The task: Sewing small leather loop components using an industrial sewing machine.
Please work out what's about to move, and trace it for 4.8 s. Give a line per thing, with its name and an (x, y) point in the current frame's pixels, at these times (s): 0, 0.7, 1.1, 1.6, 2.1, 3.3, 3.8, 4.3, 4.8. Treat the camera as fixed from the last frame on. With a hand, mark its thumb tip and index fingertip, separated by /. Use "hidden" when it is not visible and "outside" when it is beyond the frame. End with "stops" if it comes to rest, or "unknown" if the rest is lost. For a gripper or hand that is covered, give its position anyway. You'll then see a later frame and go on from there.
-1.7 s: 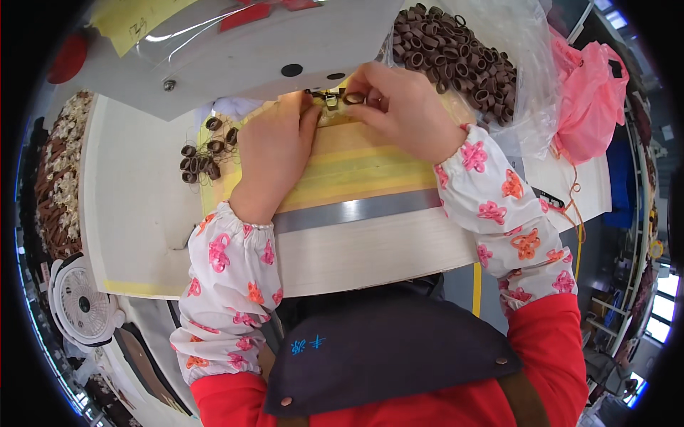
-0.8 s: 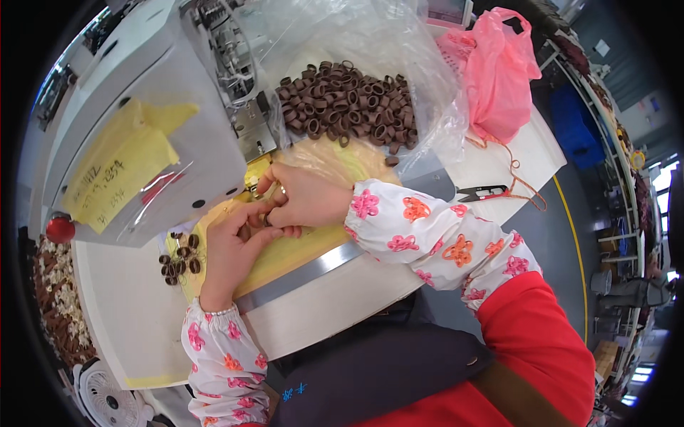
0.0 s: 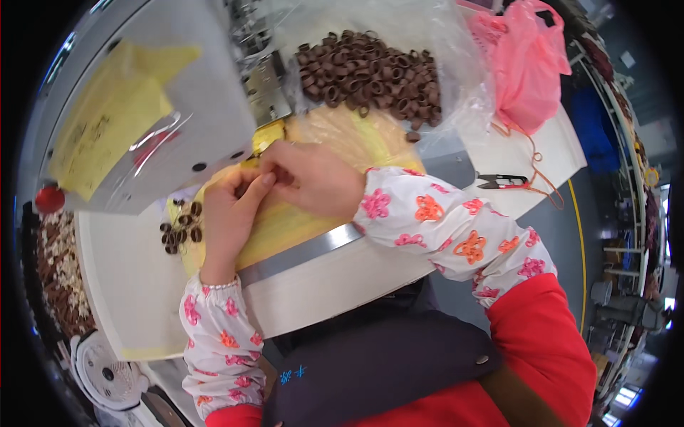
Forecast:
small brown leather loop: (269, 169) (271, 158) (269, 154) (269, 153) (269, 155) hidden hidden hidden hidden
small brown leather loop: hidden hidden hidden hidden hidden (299, 190) (284, 177) (271, 167) (271, 155)
left hand: (270, 175)/(265, 179) (268, 162)/(260, 164) (266, 159)/(258, 161) (262, 157)/(257, 161) (262, 159)/(255, 165) (286, 195)/(285, 193) (265, 173)/(265, 168) (267, 174)/(263, 167) (267, 160)/(258, 181)
right hand: (276, 183)/(273, 167) (283, 153)/(285, 148) (280, 150)/(285, 147) (278, 149)/(283, 143) (282, 150)/(290, 143) (283, 175)/(287, 169) (278, 178)/(286, 168) (278, 164)/(286, 155) (283, 151)/(287, 146)

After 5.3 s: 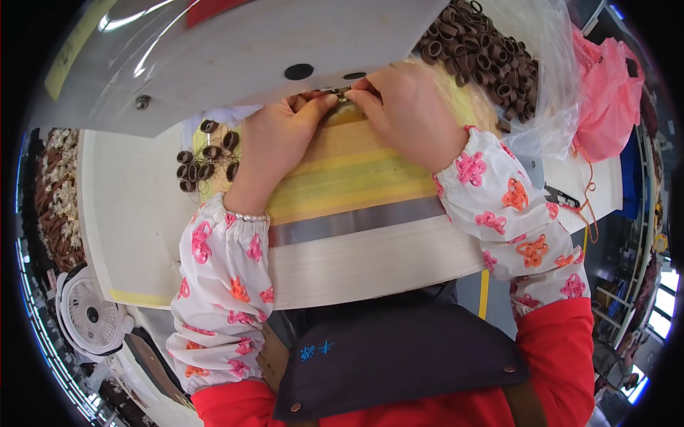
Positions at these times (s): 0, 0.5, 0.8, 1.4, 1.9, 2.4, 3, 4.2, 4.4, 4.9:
small brown leather loop: (341, 94) (337, 95) (340, 91) (247, 134) (247, 134) (247, 134) (247, 134) hidden hidden hidden
small brown leather loop: hidden hidden hidden hidden (483, 55) (359, 108) hidden (343, 94) (339, 95) (335, 94)
left hand: (339, 99)/(312, 125) (327, 97)/(314, 105) (329, 96)/(319, 103) (227, 148)/(226, 160) (319, 107)/(304, 90) (325, 116)/(324, 116) (345, 131)/(339, 122) (335, 99)/(320, 99) (331, 98)/(319, 99) (328, 98)/(312, 101)
right hand: (359, 95)/(370, 87) (354, 94)/(365, 86) (353, 91)/(363, 84) (463, 54)/(475, 45) (484, 56)/(487, 45) (355, 124)/(356, 104) (350, 144)/(337, 123) (357, 93)/(360, 88) (353, 94)/(359, 87) (353, 91)/(367, 89)

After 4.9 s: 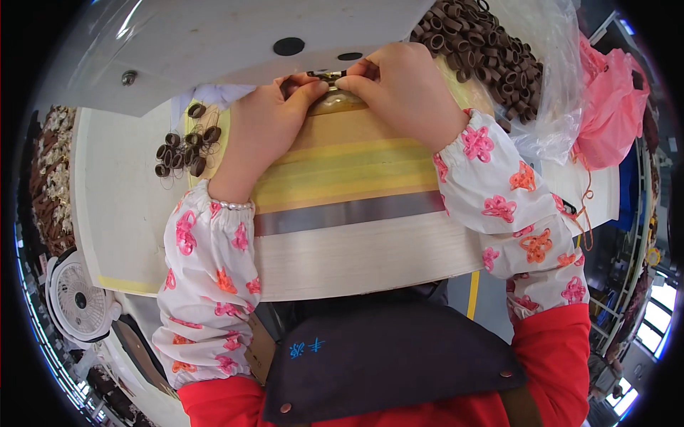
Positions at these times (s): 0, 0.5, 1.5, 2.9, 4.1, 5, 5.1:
small brown leather loop: hidden hidden (353, 133) (341, 83) (344, 82) (237, 127) (237, 127)
left hand: (325, 86)/(308, 89) (327, 82)/(311, 89) (326, 110)/(327, 101) (330, 85)/(315, 93) (322, 88)/(302, 103) (314, 91)/(302, 83) (309, 89)/(298, 83)
right hand: (351, 79)/(365, 79) (348, 80)/(363, 76) (354, 141)/(356, 134) (358, 81)/(367, 77) (354, 83)/(364, 74) (455, 41)/(468, 35) (392, 76)/(407, 64)

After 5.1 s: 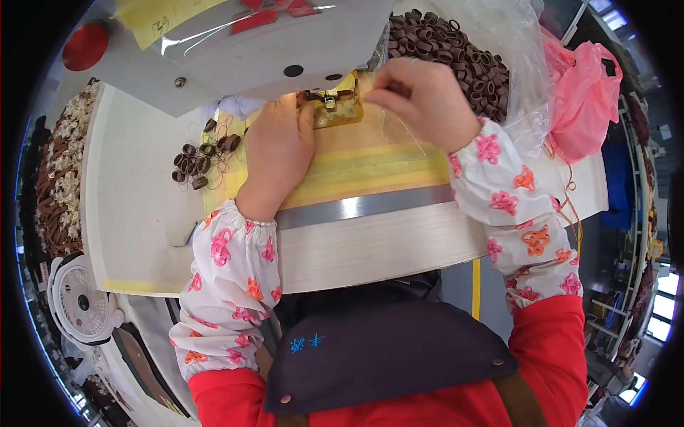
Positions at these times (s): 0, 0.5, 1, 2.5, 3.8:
small brown leather loop: hidden (321, 123) (314, 129) (331, 101) (328, 104)
left hand: (309, 109)/(299, 105) (339, 128)/(330, 124) (341, 132)/(330, 129) (327, 104)/(312, 109) (319, 119)/(313, 112)
right hand: (376, 95)/(389, 84) (339, 136)/(334, 116) (337, 139)/(326, 119) (343, 99)/(347, 96) (342, 106)/(355, 97)

